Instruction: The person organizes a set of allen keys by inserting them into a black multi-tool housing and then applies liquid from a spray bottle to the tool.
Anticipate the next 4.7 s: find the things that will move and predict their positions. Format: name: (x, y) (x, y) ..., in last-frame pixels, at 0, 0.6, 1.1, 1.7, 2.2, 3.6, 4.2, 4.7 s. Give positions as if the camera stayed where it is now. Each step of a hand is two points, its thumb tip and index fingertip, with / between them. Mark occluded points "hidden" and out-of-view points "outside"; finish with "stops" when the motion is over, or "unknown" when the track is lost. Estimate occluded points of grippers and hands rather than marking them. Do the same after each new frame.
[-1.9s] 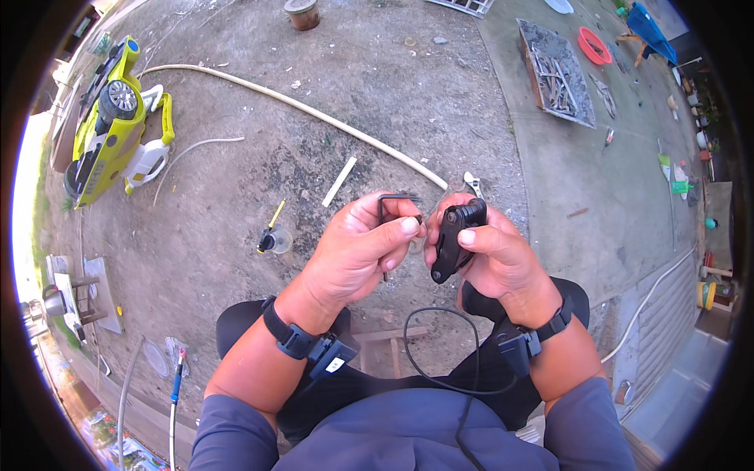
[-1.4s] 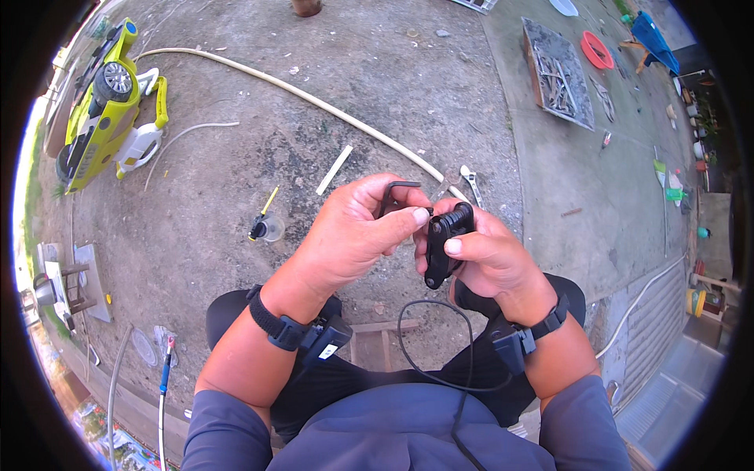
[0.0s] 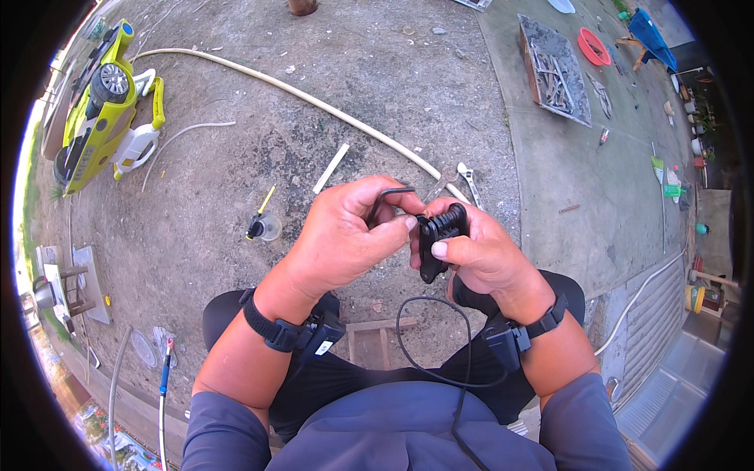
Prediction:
black folding multi-tool housing with allen keys: (437, 235) (439, 236) (441, 237) (443, 227) (455, 229) (464, 221) stops
black L-shaped allen key: (375, 210) (379, 211) (385, 215) (379, 217) (378, 207) (412, 257) (416, 264) (426, 269)
left hand: (399, 226)/(409, 205) (416, 228)/(425, 208) (421, 228)/(431, 215) (415, 223)/(419, 206) (409, 207)/(412, 203) (410, 211)/(441, 241) (427, 232)/(439, 248) (420, 224)/(444, 245)
right hand: (434, 244)/(421, 220) (437, 243)/(421, 223) (444, 242)/(424, 220) (435, 234)/(424, 198) (449, 230)/(441, 196) (451, 233)/(450, 200) stops

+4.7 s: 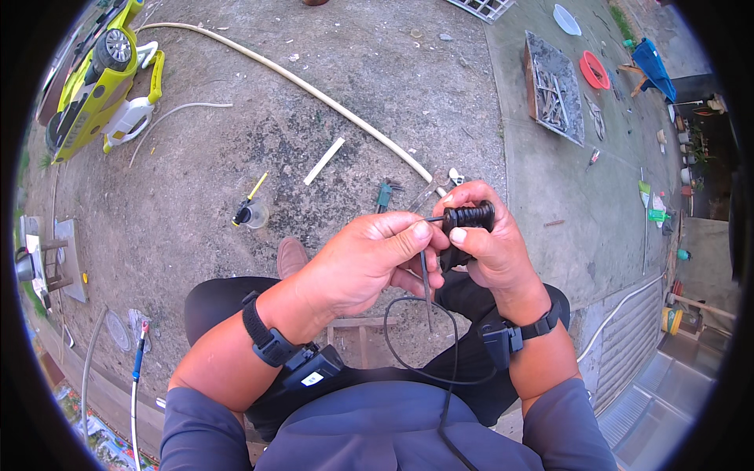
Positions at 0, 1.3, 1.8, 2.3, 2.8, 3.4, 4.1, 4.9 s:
black L-shaped allen key: (424, 266) (427, 235) (419, 236) (430, 265) (422, 270) (419, 234) (417, 224) (416, 256)
left hand: (423, 221)/(442, 244) (437, 251)/(429, 251) (430, 247)/(429, 244) (423, 226)/(433, 263) (427, 238)/(425, 263) (415, 224)/(417, 229) (406, 229)/(409, 221) (411, 229)/(422, 243)
right hand: (453, 231)/(451, 201) (456, 235)/(449, 202) (455, 238)/(449, 205) (450, 240)/(445, 212) (445, 246)/(442, 218) (442, 240)/(438, 214) (438, 231)/(432, 209) (441, 233)/(439, 206)

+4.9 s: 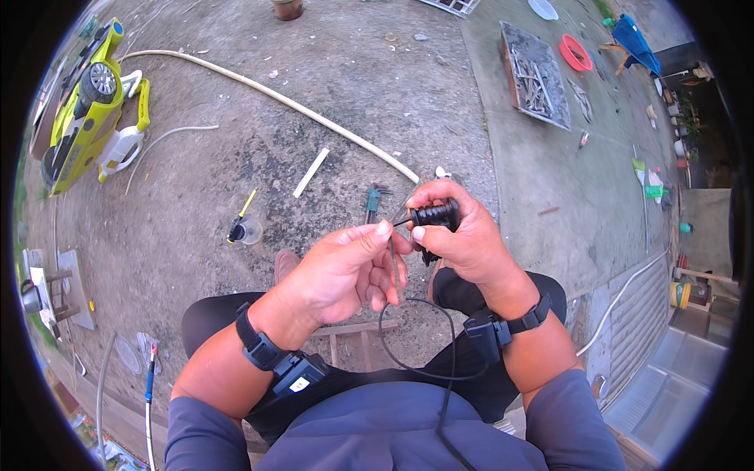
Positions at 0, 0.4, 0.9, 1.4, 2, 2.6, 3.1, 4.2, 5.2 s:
black folding multi-tool housing with allen keys: (435, 219) (431, 222) (433, 225) (429, 224) (430, 222) (433, 222) (429, 222) (441, 236) (432, 235)
black L-shaped allen key: (394, 257) (386, 230) (396, 230) (371, 183) (383, 240) (393, 260) (394, 257) (393, 232) (364, 229)
left hand: (385, 231)/(399, 244) (390, 233)/(390, 230) (386, 220)/(391, 226) (388, 229)/(369, 206) (391, 236)/(390, 224) (387, 224)/(398, 248) (394, 244)/(388, 243) (399, 241)/(397, 231) (391, 223)/(397, 219)
right hand: (419, 232)/(414, 205) (414, 235)/(410, 208) (417, 238)/(413, 211) (414, 236)/(407, 210) (415, 232)/(408, 207) (416, 235)/(411, 207) (414, 237)/(407, 211) (442, 249)/(430, 208) (413, 244)/(426, 213)

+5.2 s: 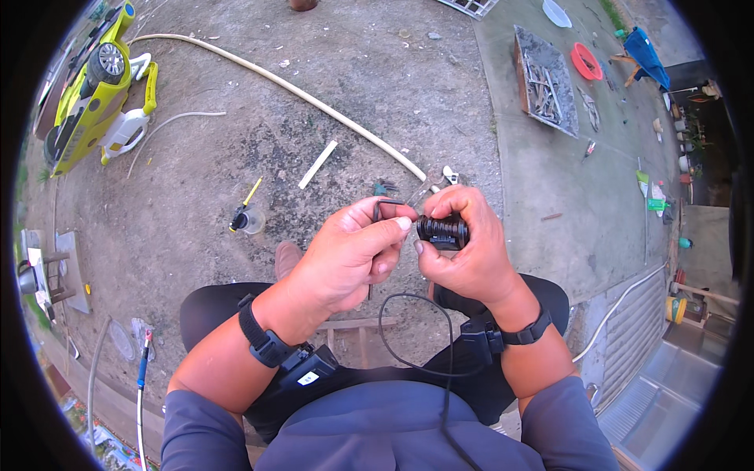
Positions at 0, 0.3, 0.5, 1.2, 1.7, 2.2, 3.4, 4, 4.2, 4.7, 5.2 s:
black folding multi-tool housing with allen keys: (443, 233) (439, 236) (438, 238) (460, 226) (469, 233) (466, 233) (469, 235) (461, 224) (460, 222) (463, 215) (464, 217)
black L-shaped allen key: (376, 224) (374, 225) (375, 227) (377, 194) (372, 210) (377, 221) (396, 196) (385, 198) (388, 201) (409, 226) (409, 277)
left hand: (404, 219)/(410, 215) (407, 230)/(407, 221) (410, 237)/(408, 227) (379, 207)/(394, 201) (387, 225)/(395, 235) (399, 226)/(394, 237) (400, 216)/(406, 232) (394, 208)/(401, 216) (395, 208)/(402, 218) (406, 238)/(407, 239) (425, 250)/(438, 272)
right hand: (423, 242)/(439, 211) (422, 242)/(438, 217) (422, 241)/(439, 220) (432, 236)/(443, 210) (441, 251)/(448, 221) (440, 252)/(446, 222) (448, 256)/(453, 219) (493, 189)/(449, 184) (493, 186)/(449, 181) (489, 175)/(454, 174) (481, 177)/(459, 178)

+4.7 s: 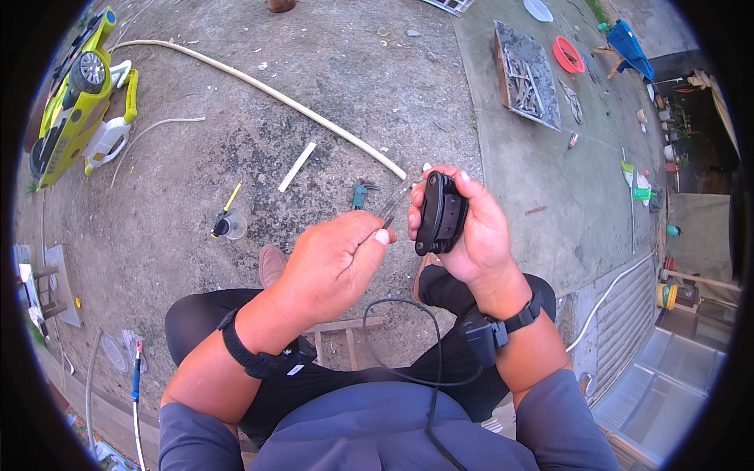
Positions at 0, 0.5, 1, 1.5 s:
black L-shaped allen key: (385, 226) (388, 278) (391, 283) (399, 287)
left hand: (382, 239)/(385, 239) (403, 251)/(417, 272) (397, 248)/(416, 271) (393, 244)/(418, 268)
right hand: (466, 172)/(430, 172) (457, 174)/(436, 176) (449, 175)/(433, 175) (443, 182)/(432, 177)

